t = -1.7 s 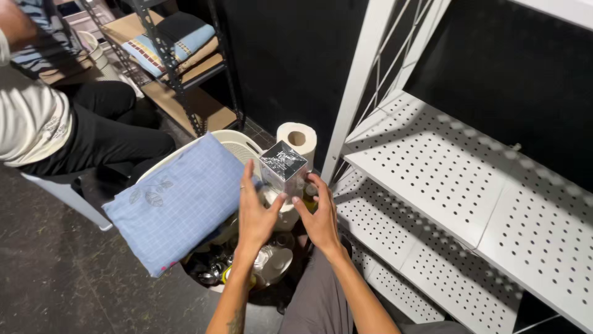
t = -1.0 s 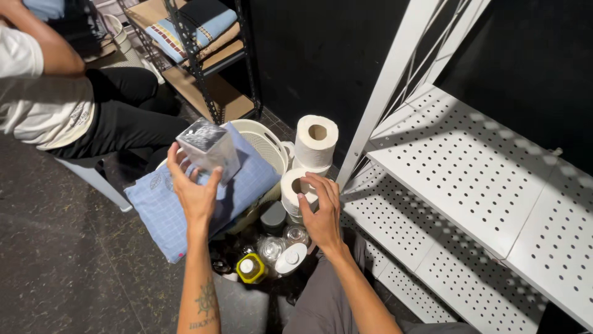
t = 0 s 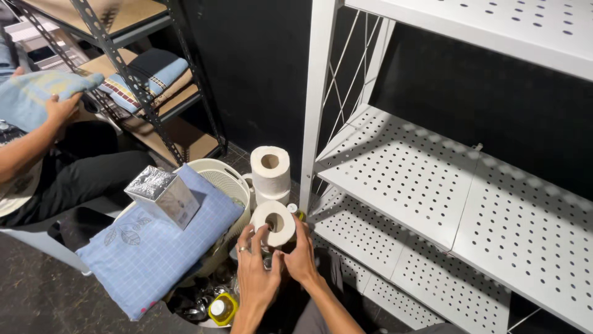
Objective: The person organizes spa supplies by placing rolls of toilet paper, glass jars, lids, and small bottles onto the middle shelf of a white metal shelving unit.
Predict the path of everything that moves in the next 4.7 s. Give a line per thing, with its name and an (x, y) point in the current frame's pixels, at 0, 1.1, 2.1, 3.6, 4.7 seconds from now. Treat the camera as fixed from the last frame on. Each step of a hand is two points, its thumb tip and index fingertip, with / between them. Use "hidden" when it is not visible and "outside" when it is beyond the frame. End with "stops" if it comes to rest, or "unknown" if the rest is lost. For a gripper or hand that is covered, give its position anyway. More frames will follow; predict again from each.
white toilet paper roll: (273, 225) (383, 106) (386, 100) stops
white toilet paper roll: (270, 170) (270, 170) (267, 171) (423, 125) (422, 120)
left hand: (276, 253)/(266, 228) (386, 125)/(382, 98) (246, 164)/(235, 151) (411, 146)/(405, 119) (281, 230)/(280, 208)
right hand: (273, 247)/(291, 215) (383, 121)/(405, 105) (276, 210)/(281, 167) (424, 134)/(435, 117) (302, 234)/(306, 211)

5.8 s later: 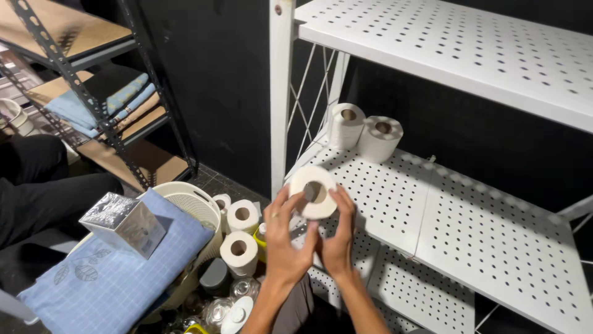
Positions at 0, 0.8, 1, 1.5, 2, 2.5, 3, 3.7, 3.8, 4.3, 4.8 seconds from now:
white toilet paper roll: (313, 193) (339, 142) (340, 141) (340, 137) (339, 137) (340, 146) stops
white toilet paper roll: (239, 252) (239, 252) (239, 252) (239, 252) (239, 252) (239, 252) (242, 252) (298, 249) (327, 231) (384, 166) (376, 163)
left hand: (314, 223)/(300, 194) (336, 166)/(331, 152) (337, 165)/(335, 152) (340, 164)/(339, 151) (335, 164)/(336, 157) (266, 248)/(273, 241) (250, 263)/(234, 241) (290, 262)/(278, 229) (320, 245)/(310, 211) (374, 199)/(374, 186) (376, 202)/(380, 181)
right hand: (307, 219)/(333, 193) (342, 163)/(353, 160) (346, 163)/(351, 161) (355, 160)/(357, 153) (361, 162)/(365, 148) (294, 262)/(287, 251) (262, 282)/(259, 256) (313, 283)/(329, 247) (336, 262)/(359, 231) (386, 200)/(395, 183) (381, 204)/(380, 186)

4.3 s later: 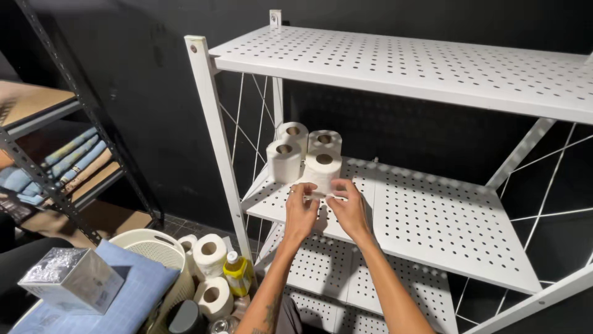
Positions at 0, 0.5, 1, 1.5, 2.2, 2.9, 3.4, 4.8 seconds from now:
white toilet paper roll: (209, 254) (209, 254) (209, 254) (207, 255) (208, 244) (271, 183) (275, 191) (275, 191)
left hand: (318, 200)/(316, 189) (319, 202)/(319, 183) (286, 264)/(296, 258) (206, 282)/(205, 268) (198, 280)/(195, 261) (269, 224)/(266, 194) (243, 290)/(250, 281) (205, 310)/(207, 294)
right hand: (326, 198)/(332, 182) (323, 203)/(320, 187) (300, 258)/(292, 252) (210, 274)/(202, 263) (209, 263)/(203, 257) (277, 195)/(267, 178) (266, 268)/(252, 274) (243, 312)/(228, 306)

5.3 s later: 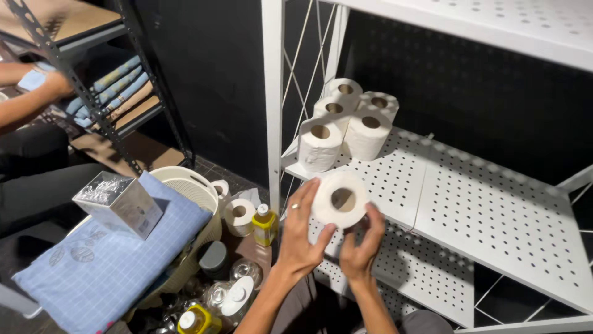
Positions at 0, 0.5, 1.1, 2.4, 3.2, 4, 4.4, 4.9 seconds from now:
white toilet paper roll: (341, 199) (363, 162) stops
white oval bottle with green label: (238, 297) (238, 297) (238, 297) (238, 297) (238, 297) (238, 297) (238, 297) (264, 283)
left hand: (334, 225)/(317, 182) (361, 190)/(355, 159) (357, 201)/(355, 169) outside outside outside outside (301, 322)/(305, 325)
right hand: (349, 222)/(371, 207) (376, 181)/(393, 164) (403, 193)/(388, 195) outside outside outside/(344, 310) (247, 306)/(239, 277) (265, 293)/(267, 267)

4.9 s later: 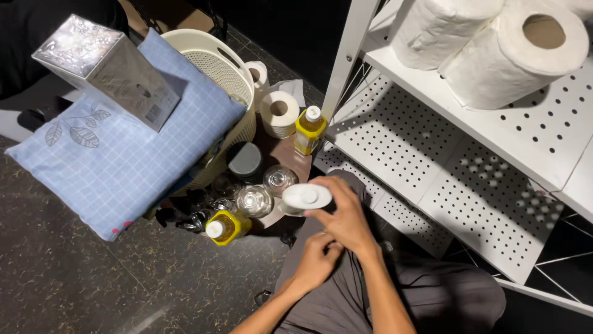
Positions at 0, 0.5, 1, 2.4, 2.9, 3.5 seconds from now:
white oval bottle with green label: (305, 199) (318, 169) (297, 148) (291, 133) stops
clear glass jar: (280, 180) (280, 180) (280, 180) (443, 204) outside outside
left hand: (340, 244)/(343, 248) (299, 213)/(302, 194) (304, 218)/(299, 189) (456, 242)/(457, 188) outside outside
right hand: (306, 214)/(313, 184) (308, 177)/(329, 154) (294, 157)/(311, 136) (438, 241)/(503, 207) outside outside

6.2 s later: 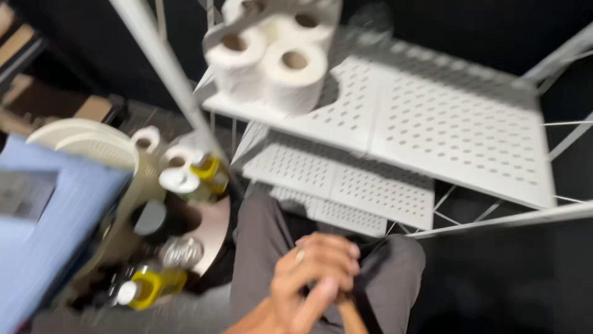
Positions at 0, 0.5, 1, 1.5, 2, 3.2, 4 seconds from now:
clear glass jar: (182, 251) (182, 251) (177, 253) (199, 252) (356, 130) (363, 61) hidden
left hand: (339, 250)/(351, 256) (211, 298)/(189, 276) (216, 293)/(190, 277) (214, 275)/(182, 257) (338, 180)/(330, 130) (327, 212)/(335, 182) (191, 323)/(178, 308)
right hand: (324, 252)/(347, 259) (215, 269)/(206, 248) (178, 269)/(175, 234) (203, 268)/(197, 233) (340, 157)/(377, 113) (378, 157)/(380, 145) (167, 262)/(138, 254)

